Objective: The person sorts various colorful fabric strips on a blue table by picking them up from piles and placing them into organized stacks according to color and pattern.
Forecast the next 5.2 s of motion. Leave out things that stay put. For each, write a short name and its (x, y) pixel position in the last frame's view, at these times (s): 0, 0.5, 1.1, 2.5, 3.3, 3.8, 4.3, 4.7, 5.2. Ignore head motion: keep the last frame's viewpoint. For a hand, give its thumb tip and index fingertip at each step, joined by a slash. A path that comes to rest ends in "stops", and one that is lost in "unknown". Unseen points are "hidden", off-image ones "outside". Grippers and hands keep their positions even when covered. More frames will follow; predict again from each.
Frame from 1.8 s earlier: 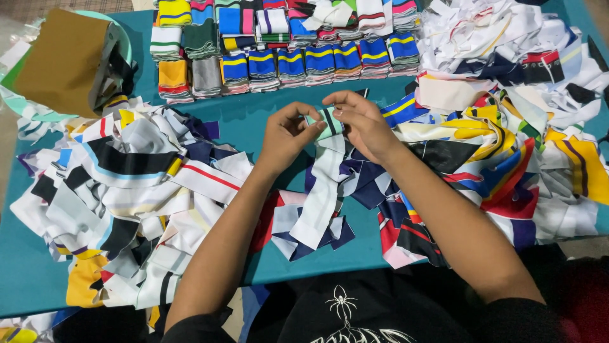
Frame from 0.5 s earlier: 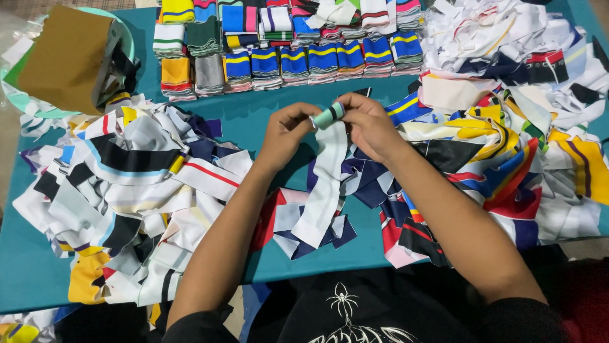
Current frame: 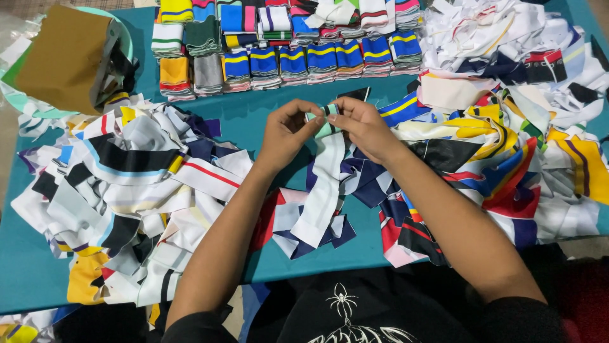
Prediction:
mint green fabric strip with black stripe: (327, 164) (327, 162) (328, 162) (323, 152) (320, 151) (322, 140) (322, 129) (322, 137) (324, 130)
left hand: (325, 118)/(326, 109) (315, 110)/(316, 109) (314, 115)/(325, 107) (322, 118)/(324, 112) (322, 118)/(321, 108) (321, 115)/(321, 115) (318, 112)/(323, 102) (318, 115)/(320, 108) (327, 119)/(326, 114)
right hand: (327, 117)/(320, 113) (322, 115)/(322, 115) (335, 114)/(330, 105) (328, 110)/(324, 104) (340, 104)/(331, 94) (328, 110)/(323, 106) (330, 109)/(326, 99) (338, 117)/(324, 114) (334, 106)/(330, 101)

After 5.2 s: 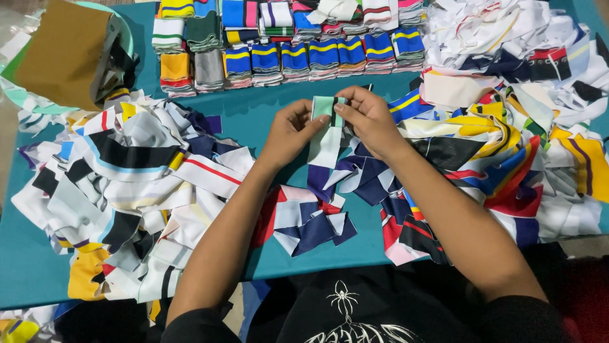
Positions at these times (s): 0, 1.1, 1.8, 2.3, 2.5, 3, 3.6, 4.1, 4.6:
mint green fabric strip with black stripe: (326, 129) (327, 120) (334, 116) (330, 116) (330, 122) (333, 122) (330, 118) (300, 100) (168, 57)
left hand: (329, 117)/(328, 112) (322, 115)/(320, 97) (318, 116)/(330, 103) (323, 113)/(319, 91) (325, 116)/(325, 110) (323, 116)/(324, 112) (320, 112)/(321, 108) (291, 96)/(292, 88) (156, 53)/(154, 49)

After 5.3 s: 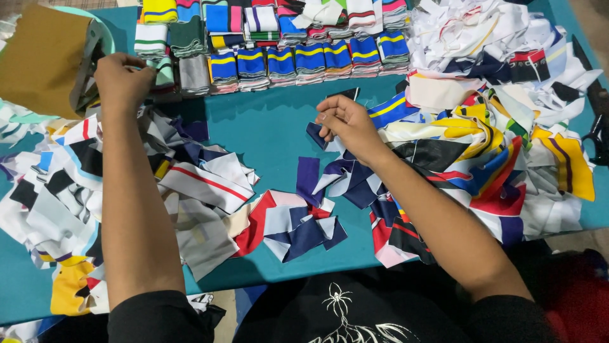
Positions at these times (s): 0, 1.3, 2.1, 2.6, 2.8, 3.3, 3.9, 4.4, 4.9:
white fabric strip with red stripe: (206, 184) (228, 187) (282, 124) (329, 92) (321, 103) (310, 117) (367, 84) (349, 80) (278, 120)
red fabric strip with black edge: hidden hidden (263, 159) (263, 159) (263, 159) (275, 153) (290, 145) (247, 176) (247, 176)
left hand: (150, 72)/(147, 65) (225, 178)/(228, 166) (305, 108)/(311, 101) (318, 114)/(322, 83) (276, 136)/(268, 132) (318, 122)/(337, 102) (282, 161)/(295, 138) (320, 152)/(318, 105) (310, 109)/(271, 123)
right hand: (320, 115)/(317, 111) (306, 133)/(301, 131) (310, 131)/(310, 101) (374, 71)/(372, 80) (412, 65)/(414, 68) (337, 105)/(328, 92) (422, 64)/(414, 64) (376, 70)/(367, 68) (333, 59)/(342, 85)

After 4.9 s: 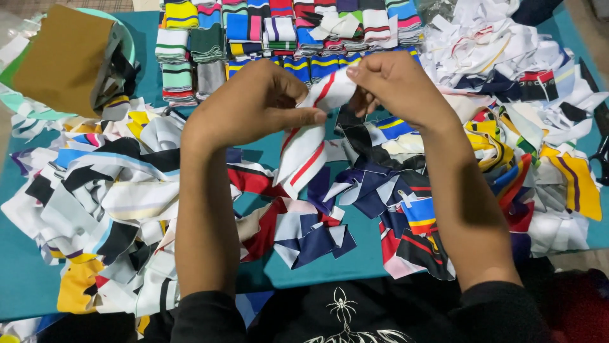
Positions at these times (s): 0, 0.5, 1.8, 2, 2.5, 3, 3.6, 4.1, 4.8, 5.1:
white fabric strip with red stripe: (312, 129) (316, 115) (327, 134) (326, 132) (326, 132) (325, 132) (325, 131) (324, 130) (327, 115) (325, 116)
left hand: (325, 118)/(287, 130) (313, 70)/(323, 79) (350, 106)/(341, 88) (341, 85)/(334, 91) (342, 86)/(338, 94) (342, 83)/(332, 97) (340, 81)/(332, 98) (339, 82)/(330, 98) (333, 83)/(337, 77) (321, 87)/(333, 76)
right hand: (347, 70)/(354, 96) (313, 136)/(324, 98) (347, 89)/(353, 107) (345, 86)/(342, 89) (345, 83)/(340, 77) (342, 82)/(340, 86) (344, 76)/(343, 91) (336, 85)/(339, 88) (336, 84)/(326, 66) (342, 85)/(337, 65)

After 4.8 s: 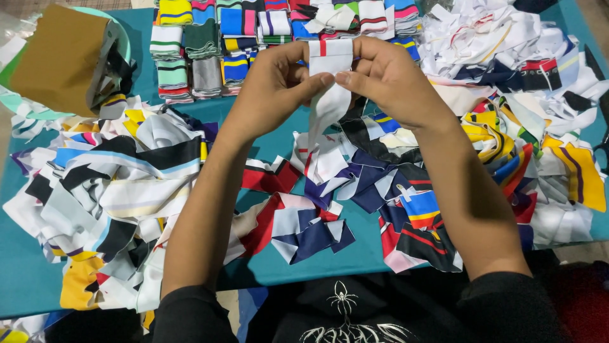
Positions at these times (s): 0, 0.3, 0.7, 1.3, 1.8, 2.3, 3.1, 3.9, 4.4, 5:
left hand: (331, 76)/(336, 69) (320, 80)/(331, 69) (327, 73)/(329, 78) (332, 79)/(330, 59) (331, 81)/(315, 89) (321, 83)/(326, 74) (339, 78)/(335, 58) (329, 76)/(330, 69) (319, 63)/(332, 78) (332, 76)/(338, 44)
right hand: (335, 77)/(324, 59) (341, 78)/(335, 57) (349, 70)/(336, 70) (336, 67)/(333, 68) (336, 70)/(332, 67) (338, 79)/(330, 57) (337, 75)/(335, 74) (338, 68)/(327, 51) (352, 68)/(337, 66) (339, 69)/(338, 68)

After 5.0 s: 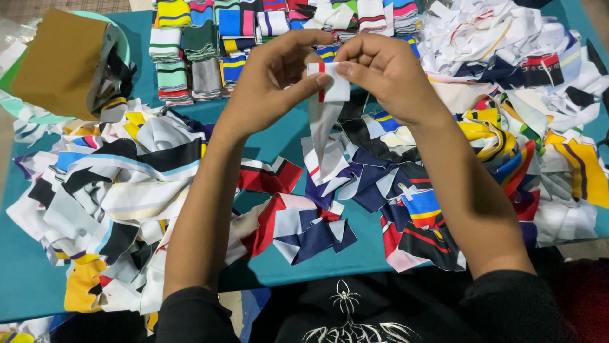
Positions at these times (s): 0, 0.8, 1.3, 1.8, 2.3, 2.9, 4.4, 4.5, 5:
white fabric strip with red stripe: (324, 109) (321, 108) (325, 108) (327, 103) (330, 95) (330, 102) (332, 88) (333, 88) (329, 100)
left hand: (329, 75)/(335, 43) (329, 69)/(325, 80) (331, 72)/(327, 77) (334, 77)/(317, 88) (329, 72)/(320, 75) (332, 74)/(327, 70) (324, 67)/(325, 60) (320, 66)/(325, 54) (334, 79)/(326, 72)
right hand: (336, 67)/(336, 67) (332, 71)/(329, 72) (334, 68)/(331, 67) (341, 58)/(338, 60) (335, 66)/(326, 52) (345, 61)/(336, 54) (337, 63)/(331, 40) (341, 67)/(337, 45) (364, 63)/(341, 59)

